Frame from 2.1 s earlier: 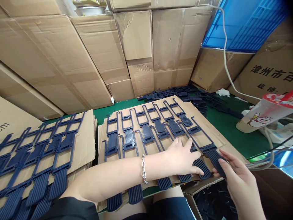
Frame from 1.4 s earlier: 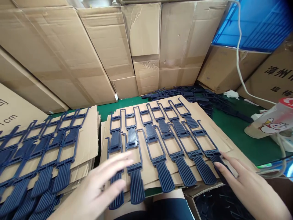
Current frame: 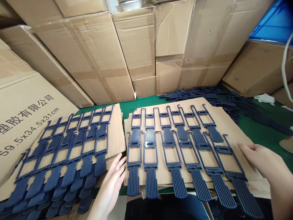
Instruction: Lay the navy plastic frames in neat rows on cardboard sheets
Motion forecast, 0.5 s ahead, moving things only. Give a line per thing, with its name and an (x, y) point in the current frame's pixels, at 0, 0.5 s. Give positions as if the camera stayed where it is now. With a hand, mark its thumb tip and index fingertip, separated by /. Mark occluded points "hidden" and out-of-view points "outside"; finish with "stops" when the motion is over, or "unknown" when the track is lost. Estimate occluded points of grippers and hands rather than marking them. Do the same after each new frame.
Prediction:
left hand: (121, 164)/(119, 154) (126, 158)/(127, 151)

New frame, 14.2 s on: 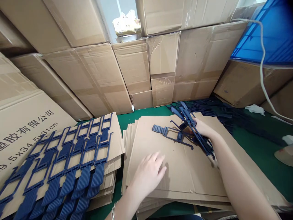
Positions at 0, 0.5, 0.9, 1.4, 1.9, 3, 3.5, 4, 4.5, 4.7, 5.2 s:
bunch of navy plastic frames: (193, 128) (198, 124) (198, 124) (197, 125) (190, 132) (198, 136) (195, 135) stops
navy plastic frame: (169, 133) (170, 131) (166, 139) (149, 132) (147, 129) (147, 130) (147, 130) (147, 131) (147, 132) (147, 131) (142, 132)
navy plastic frame: hidden hidden hidden hidden hidden (186, 132) (144, 164) (142, 166) (142, 166) (144, 165) (145, 166)
left hand: (164, 167)/(165, 157) (166, 136)/(164, 129) (157, 144)/(159, 135) (148, 148)/(149, 141) (148, 148)/(150, 137) (180, 135)/(181, 127) (144, 164)/(139, 155) (159, 155)/(155, 142) (155, 154)/(151, 142) (157, 148)/(152, 137) (153, 144)/(147, 136)
right hand: (188, 129)/(188, 124) (197, 123)/(205, 121) (198, 124)/(205, 123) (199, 124)/(204, 123) (191, 136)/(189, 127) (203, 119)/(193, 123) (201, 124)/(195, 122) stops

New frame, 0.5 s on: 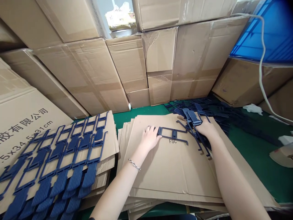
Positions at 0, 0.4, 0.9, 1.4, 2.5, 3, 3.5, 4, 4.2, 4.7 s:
bunch of navy plastic frames: (195, 124) (194, 124) (193, 125) (186, 132) (194, 136) (190, 135) stops
navy plastic frame: (163, 132) (159, 140) (142, 132) (140, 129) (141, 130) (141, 130) (141, 131) (141, 131) (141, 131) (136, 131)
navy plastic frame: hidden hidden hidden hidden (180, 132) (137, 164) (136, 166) (135, 166) (137, 166) (138, 166)
left hand: (161, 136)/(159, 128) (151, 144)/(154, 135) (142, 148)/(144, 140) (142, 148)/(144, 137) (175, 135)/(176, 127) (137, 165)/(132, 155) (153, 155)/(150, 142) (149, 154)/(146, 142) (151, 148)/(147, 137) (148, 144)/(142, 136)
right hand: (193, 122)/(201, 121) (194, 124)/(201, 122) (194, 124)/(201, 123) (186, 136)/(185, 127) (199, 119)/(189, 123) (196, 124)/(191, 122) stops

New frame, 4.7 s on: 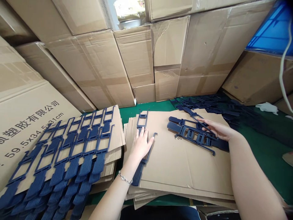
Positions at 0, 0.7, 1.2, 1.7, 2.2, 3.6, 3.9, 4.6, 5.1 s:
navy plastic frame: (143, 158) (143, 159) (142, 158) (146, 165) (132, 156) (134, 156) (134, 155) (132, 157) (132, 157)
navy plastic frame: hidden hidden hidden (183, 130) (183, 130) (183, 131) (184, 132) (161, 130) (158, 128)
left hand: (152, 138)/(146, 130) (153, 138)/(147, 130) (157, 146)/(151, 132) (139, 181)/(155, 168) (132, 166)/(140, 156) (133, 166)/(142, 155) (131, 166)/(141, 154) (156, 184)/(159, 169) (140, 170)/(144, 162)
right hand: (204, 121)/(197, 119) (203, 121)/(197, 119) (203, 121)/(197, 118) (199, 124)/(195, 119) (199, 123)/(203, 117) (180, 135)/(180, 125) (182, 135)/(180, 124) (162, 132)/(158, 135) (154, 132)/(153, 124)

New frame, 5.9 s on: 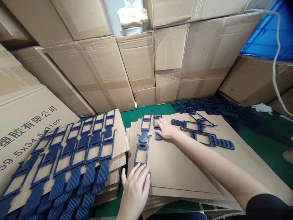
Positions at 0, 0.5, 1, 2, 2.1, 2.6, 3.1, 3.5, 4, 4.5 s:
navy plastic frame: (195, 116) (195, 116) (195, 116) (202, 131) (201, 128) (199, 122) (160, 160) (167, 172) (168, 178) (169, 177)
navy plastic frame: (186, 125) (186, 125) (187, 125) (201, 151) (201, 150) (200, 149) (201, 147) stops
left hand: (145, 177)/(149, 169) (147, 177)/(151, 170) (148, 178)/(153, 171) (200, 130)/(204, 126) (200, 130)/(203, 126) (192, 120)/(195, 117) (160, 181)/(163, 159) (163, 190)/(167, 172) (177, 207)/(169, 172) (166, 217)/(168, 189)
right hand: (155, 131)/(158, 120) (155, 132)/(157, 121) (168, 126)/(167, 117) (197, 156)/(194, 145) (197, 156)/(194, 145) (200, 154)/(199, 143) (201, 152)/(200, 142) stops

